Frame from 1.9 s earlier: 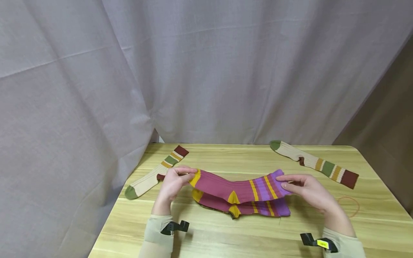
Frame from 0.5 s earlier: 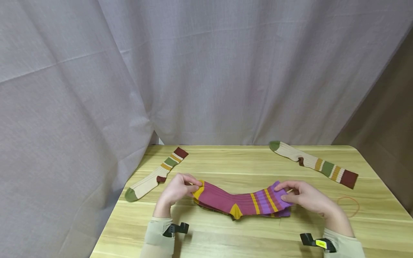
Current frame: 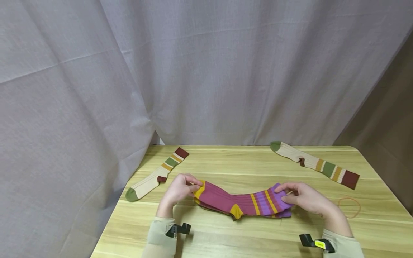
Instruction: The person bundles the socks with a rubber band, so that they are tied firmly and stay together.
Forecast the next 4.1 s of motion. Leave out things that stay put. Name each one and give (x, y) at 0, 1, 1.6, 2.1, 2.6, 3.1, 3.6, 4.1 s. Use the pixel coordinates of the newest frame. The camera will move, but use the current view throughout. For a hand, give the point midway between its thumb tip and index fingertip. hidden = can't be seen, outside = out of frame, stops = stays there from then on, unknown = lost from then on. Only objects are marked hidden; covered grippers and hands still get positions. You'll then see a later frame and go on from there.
left hand: (208, 185) (207, 189) (206, 191) (204, 191) (201, 190) (200, 191) (197, 183) (186, 166)
right hand: (285, 194) (285, 199) (286, 202) (289, 202) (293, 201) stops

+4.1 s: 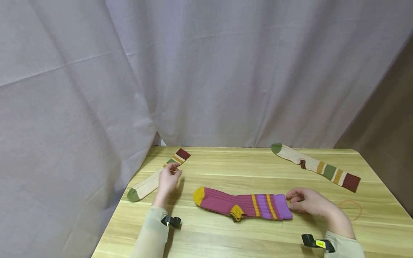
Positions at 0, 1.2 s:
right hand: (294, 200) (293, 187)

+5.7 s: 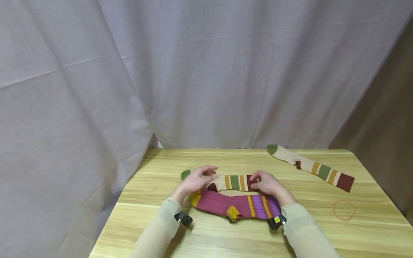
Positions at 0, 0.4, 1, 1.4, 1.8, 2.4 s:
left hand: (223, 172) (210, 174) (191, 170) (190, 170) (192, 172) (192, 173)

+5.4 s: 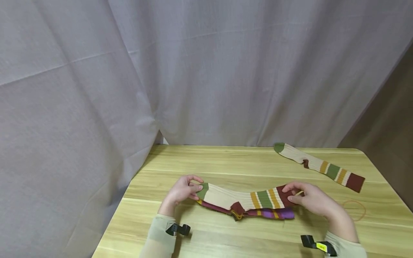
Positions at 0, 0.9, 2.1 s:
left hand: (210, 184) (209, 188) (201, 179)
right hand: (291, 193) (292, 204) (304, 167)

